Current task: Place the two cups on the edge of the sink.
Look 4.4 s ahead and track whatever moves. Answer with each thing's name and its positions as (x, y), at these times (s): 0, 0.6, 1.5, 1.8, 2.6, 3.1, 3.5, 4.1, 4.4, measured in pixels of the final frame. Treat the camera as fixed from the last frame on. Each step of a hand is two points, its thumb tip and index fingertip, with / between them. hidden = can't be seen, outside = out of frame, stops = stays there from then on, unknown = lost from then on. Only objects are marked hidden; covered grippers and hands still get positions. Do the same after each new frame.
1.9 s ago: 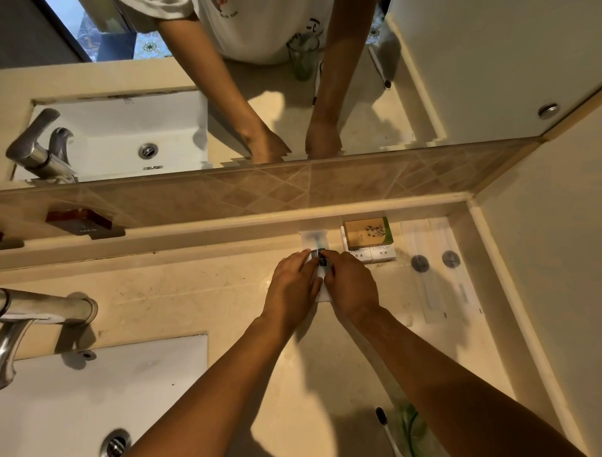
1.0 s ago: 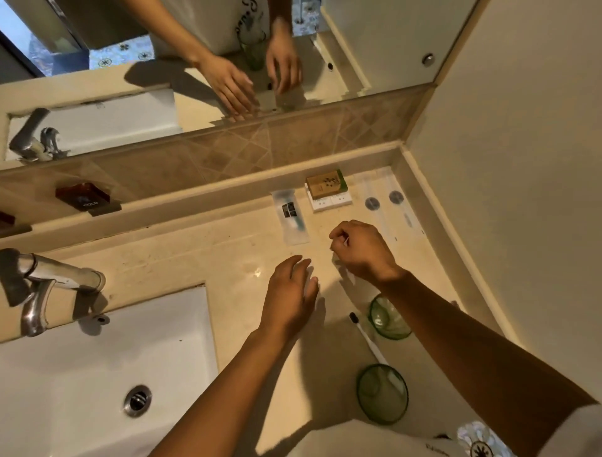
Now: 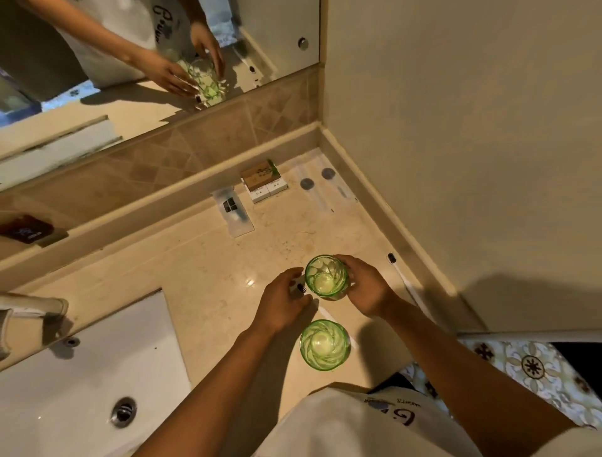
green glass cup: (327, 277) (325, 276) (213, 256) (195, 251) (179, 211) (187, 205) stops
left hand: (310, 298)/(303, 272) (321, 298)/(313, 276) (200, 282)/(192, 267) (180, 275)/(173, 255) (176, 231)/(167, 206) (179, 224)/(174, 205) (194, 249)/(193, 240) (273, 334)/(289, 323) (295, 360)/(307, 337)
right hand: (338, 290)/(334, 265) (334, 300)/(326, 262) (227, 281)/(223, 245) (198, 272)/(202, 245) (186, 223)/(181, 210) (189, 215)/(187, 196) (212, 227)/(219, 204) (364, 311)/(341, 310) (328, 364)/(323, 330)

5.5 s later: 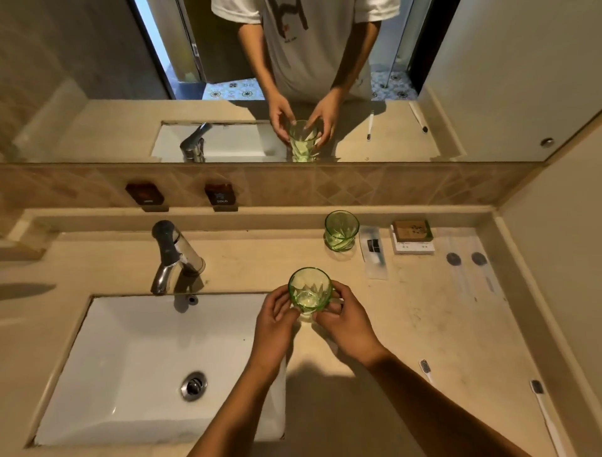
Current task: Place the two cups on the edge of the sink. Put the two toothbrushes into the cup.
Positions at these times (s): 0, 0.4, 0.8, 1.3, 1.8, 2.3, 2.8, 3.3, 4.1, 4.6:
green glass cup: (309, 291) (304, 259) (301, 243) (300, 237) (300, 236) (302, 230) stops
white toothbrush with black bristles: (549, 421) (549, 421) (549, 421) (549, 421) (549, 421) (549, 421) (549, 421) (549, 421) (482, 370) (388, 222)
left hand: (296, 312)/(293, 289) (297, 275)/(289, 260) (289, 252)/(287, 240) (289, 247)/(288, 233) (293, 265)/(290, 250) (294, 257)/(293, 243) (308, 304)/(306, 283) (334, 321)/(323, 294) (338, 320)/(325, 296) (330, 296)/(317, 277)
right hand: (317, 319)/(323, 289) (311, 282)/(318, 260) (303, 258)/(303, 240) (306, 256)/(305, 237) (305, 271)/(307, 249) (307, 263)/(311, 243) (348, 296)/(344, 285) (505, 409)/(504, 400) (492, 371)/(494, 376) (393, 223)/(392, 225)

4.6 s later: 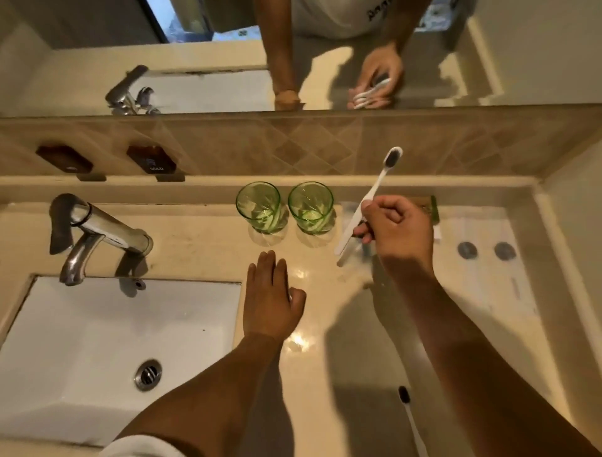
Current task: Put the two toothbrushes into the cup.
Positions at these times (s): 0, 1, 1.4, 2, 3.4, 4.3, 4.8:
white toothbrush with black bristles: (369, 200) (323, 179) (327, 181) (331, 175) stops
white toothbrush with black bristles: (415, 429) hidden hidden hidden (388, 365) (289, 176) (275, 192)
right hand: (366, 203)/(366, 205) (327, 186)/(326, 189) (329, 185)/(331, 191) (336, 190)/(337, 195) (376, 346)/(384, 350) (284, 167)/(283, 175) (266, 178)/(267, 191)

